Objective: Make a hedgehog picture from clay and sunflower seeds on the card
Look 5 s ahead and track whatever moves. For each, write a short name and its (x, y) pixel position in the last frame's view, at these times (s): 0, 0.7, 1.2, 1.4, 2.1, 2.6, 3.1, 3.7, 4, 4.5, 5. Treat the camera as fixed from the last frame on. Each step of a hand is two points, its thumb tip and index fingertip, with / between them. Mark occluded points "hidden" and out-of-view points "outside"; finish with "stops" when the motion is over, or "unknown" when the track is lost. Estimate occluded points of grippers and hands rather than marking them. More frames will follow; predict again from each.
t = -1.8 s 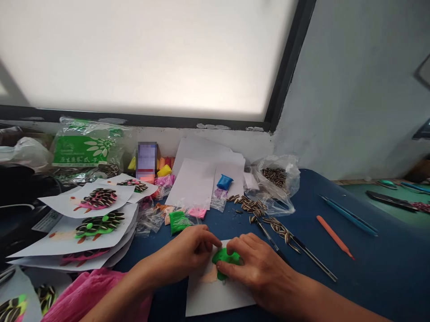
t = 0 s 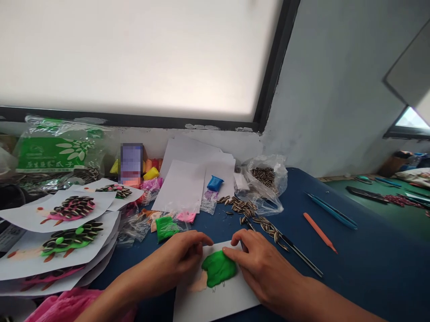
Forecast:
white card with hedgehog outline: (215, 288) (221, 285) (222, 289) (223, 289) (224, 287) (225, 286) (224, 286) (224, 285) stops
flattened green clay piece: (219, 267) (220, 265) (223, 264) (225, 263) (229, 262) (227, 263) (223, 268) (223, 266) (216, 263) stops
left hand: (199, 253)/(213, 250) (213, 280)/(229, 262) (219, 270)/(233, 277) (219, 270)/(232, 276) (215, 271)/(230, 278) (217, 272)/(233, 275) (213, 271)/(231, 277) (216, 266)/(225, 274) (213, 271)/(224, 246) (211, 289)/(222, 246) (213, 288)/(222, 246)
right hand: (243, 262)/(222, 255) (232, 273)/(226, 262) (233, 268)/(229, 265) (234, 267)/(229, 264) (238, 257)/(231, 259) (241, 247)/(232, 255) (234, 256)/(238, 266) (246, 244)/(241, 256) (237, 247)/(239, 262) (237, 267)/(225, 267) (247, 288)/(227, 268)

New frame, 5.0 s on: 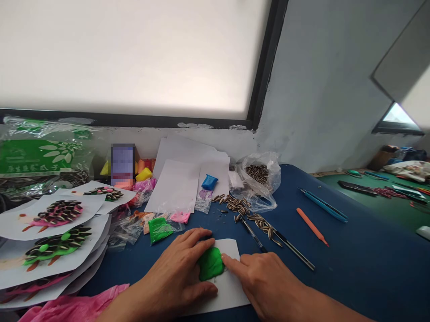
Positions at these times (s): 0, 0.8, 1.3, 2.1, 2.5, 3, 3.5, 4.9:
left hand: (208, 287)/(217, 245) (204, 298)/(220, 245) (206, 297)/(220, 246) (206, 298)/(220, 244) (204, 301)/(218, 244) stops
right hand: (242, 284)/(222, 266) (244, 301)/(221, 266) (245, 293)/(225, 269) (244, 307)/(218, 262) (253, 312)/(221, 264) (254, 294)/(224, 261) (230, 258)/(218, 262) (247, 275)/(217, 251)

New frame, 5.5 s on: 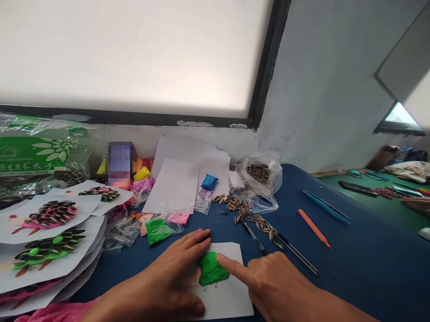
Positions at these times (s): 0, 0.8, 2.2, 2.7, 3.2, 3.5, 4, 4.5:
left hand: (190, 310)/(210, 242) (190, 311)/(211, 242) (193, 310)/(214, 242) (196, 307)/(216, 243) (199, 310)/(214, 243) (196, 307)/(213, 243) (199, 312)/(214, 241) (198, 315)/(212, 240)
right hand: (252, 287)/(215, 255) (246, 298)/(213, 258) (241, 275)/(215, 254) (247, 270)/(216, 253) (255, 278)/(221, 252) (259, 285)/(222, 254) (244, 270)/(215, 256) (235, 268)/(209, 261)

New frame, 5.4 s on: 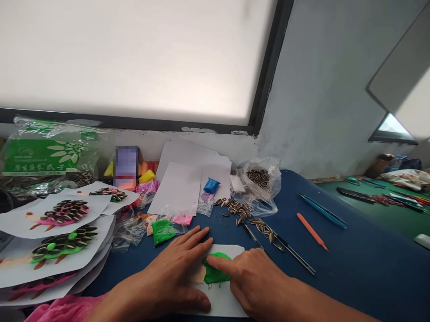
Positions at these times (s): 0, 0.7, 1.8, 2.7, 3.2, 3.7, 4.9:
white card with hedgehog outline: (217, 288) (217, 287) (210, 288) (208, 290) stops
left hand: (206, 311)/(214, 241) (208, 308)/(216, 242) (192, 254)/(199, 252) (192, 252)/(201, 256) (193, 252)/(202, 256) (195, 251)/(202, 256) (200, 251)/(202, 257)
right hand: (234, 279)/(208, 265) (241, 283)/(215, 263) (221, 267)/(213, 272) (222, 265)/(205, 270) (220, 266)/(206, 270) (224, 264)/(210, 272) (229, 278)/(212, 282)

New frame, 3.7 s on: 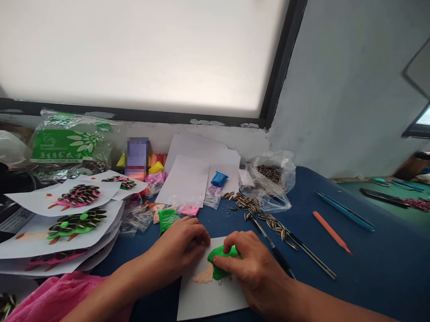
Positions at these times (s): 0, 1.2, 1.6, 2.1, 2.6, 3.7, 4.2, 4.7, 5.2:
white card with hedgehog outline: (213, 284) (212, 286) (212, 286) (216, 285) (222, 285) (227, 283) stops
left hand: (201, 243)/(208, 249) (206, 243)/(208, 250) (205, 243)/(208, 250) (206, 241)/(207, 251) (216, 254)/(219, 244) (211, 298)/(230, 234) (211, 300)/(230, 234) (212, 301)/(230, 234) (215, 304)/(232, 242)
right hand: (231, 259)/(216, 266) (236, 274)/(217, 276) (234, 277)/(218, 281) (258, 271)/(233, 271) (253, 277)/(231, 275) (244, 279)/(228, 260) (244, 283)/(232, 269) (243, 275)/(234, 262) (247, 276)/(237, 260)

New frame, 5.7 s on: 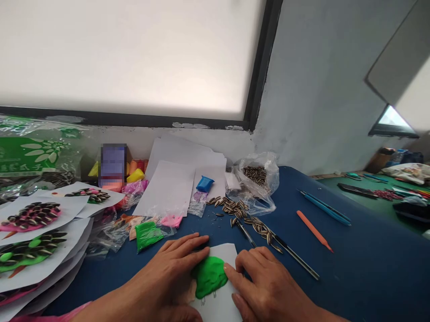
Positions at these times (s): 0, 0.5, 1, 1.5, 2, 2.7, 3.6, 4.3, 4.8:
right hand: (236, 284)/(226, 273) (238, 280)/(233, 282) (240, 279)/(230, 275) (232, 279)/(219, 261) (235, 267)/(219, 252) (234, 275)/(217, 272) (221, 280)/(206, 274) (213, 305)/(203, 278) (221, 289)/(211, 277)

